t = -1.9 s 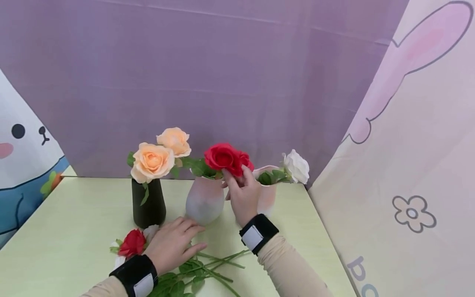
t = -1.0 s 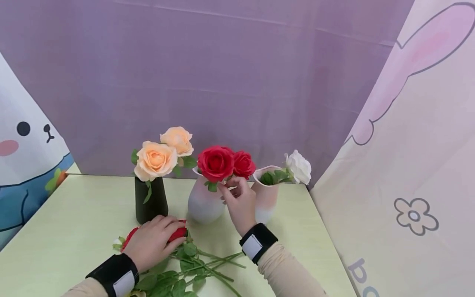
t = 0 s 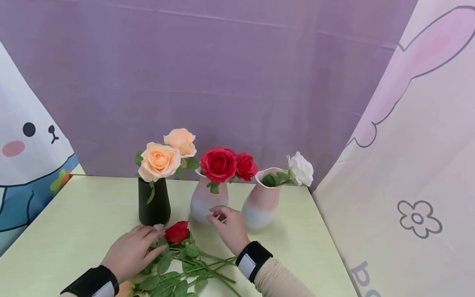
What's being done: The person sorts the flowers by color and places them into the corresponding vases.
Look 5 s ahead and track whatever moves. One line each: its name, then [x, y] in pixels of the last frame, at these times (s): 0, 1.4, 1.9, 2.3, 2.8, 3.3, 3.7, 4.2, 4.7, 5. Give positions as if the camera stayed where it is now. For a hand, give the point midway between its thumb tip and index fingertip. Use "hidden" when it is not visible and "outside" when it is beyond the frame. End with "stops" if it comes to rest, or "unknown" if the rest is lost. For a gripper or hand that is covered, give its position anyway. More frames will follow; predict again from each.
peach rose: [125, 290] [126, 294] [127, 294] [124, 292] [122, 287] [137, 272] [163, 221] [242, 158] [266, 170] [270, 165]
left hand: [165, 237] [152, 255] [150, 256] unknown
right hand: [210, 212] [185, 269] [185, 274] [184, 270] [186, 260] [194, 244] [202, 224] [216, 195] [211, 175] [211, 168]

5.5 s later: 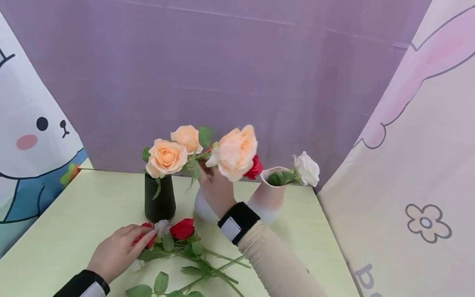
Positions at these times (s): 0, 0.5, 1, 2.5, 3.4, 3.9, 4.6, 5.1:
peach rose: [235, 153] [208, 163] [162, 158] stops
peach rose: hidden hidden hidden [122, 295] [133, 296] [167, 215] [233, 146] [256, 144]
left hand: [151, 231] [148, 233] [155, 233] [158, 239] [150, 252] [155, 255] [152, 252] [151, 243]
right hand: [199, 163] [184, 163] [172, 166] [184, 279] [187, 258] [202, 216] [209, 182] [208, 170]

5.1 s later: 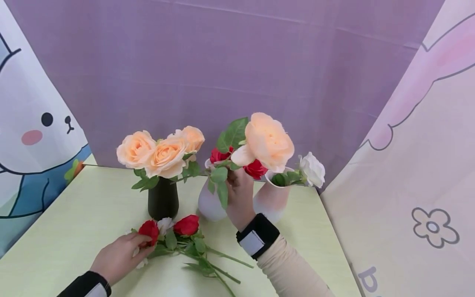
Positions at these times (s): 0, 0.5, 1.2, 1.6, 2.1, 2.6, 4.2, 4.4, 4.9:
peach rose: [265, 144] [253, 145] [204, 143] [198, 145] [192, 147] stops
left hand: [156, 243] [156, 243] [152, 246] [150, 249] [149, 251] [153, 250] [180, 270] [180, 271] [176, 271]
right hand: [216, 170] [207, 165] [184, 169] [178, 167] [174, 168] [183, 180] unknown

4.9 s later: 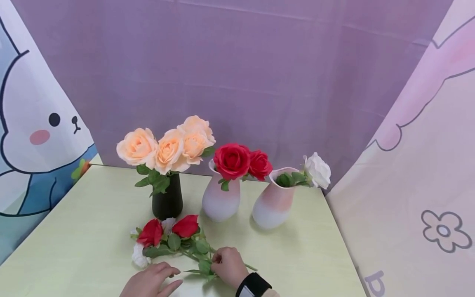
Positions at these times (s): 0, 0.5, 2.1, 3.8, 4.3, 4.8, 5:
red rose: [186, 227] [182, 218] [308, 201] hidden hidden [261, 171] [259, 170]
left hand: [178, 272] [175, 264] [196, 215] [201, 231] [198, 233] [196, 235] [194, 235]
right hand: [213, 257] [213, 247] [253, 179] unknown

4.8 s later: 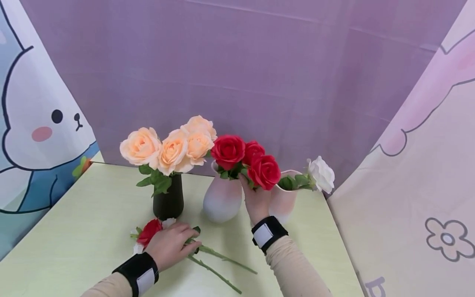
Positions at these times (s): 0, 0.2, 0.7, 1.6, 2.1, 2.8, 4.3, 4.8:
red rose: [150, 232] [150, 232] [150, 232] [150, 232] [150, 232] [150, 236] [149, 232] [161, 220]
left hand: [198, 236] [196, 236] [184, 233] [164, 251] [163, 258] [162, 265] [165, 274] unknown
right hand: [246, 171] [245, 171] [243, 182] [222, 211] [209, 229] [193, 254] [195, 251] [201, 243]

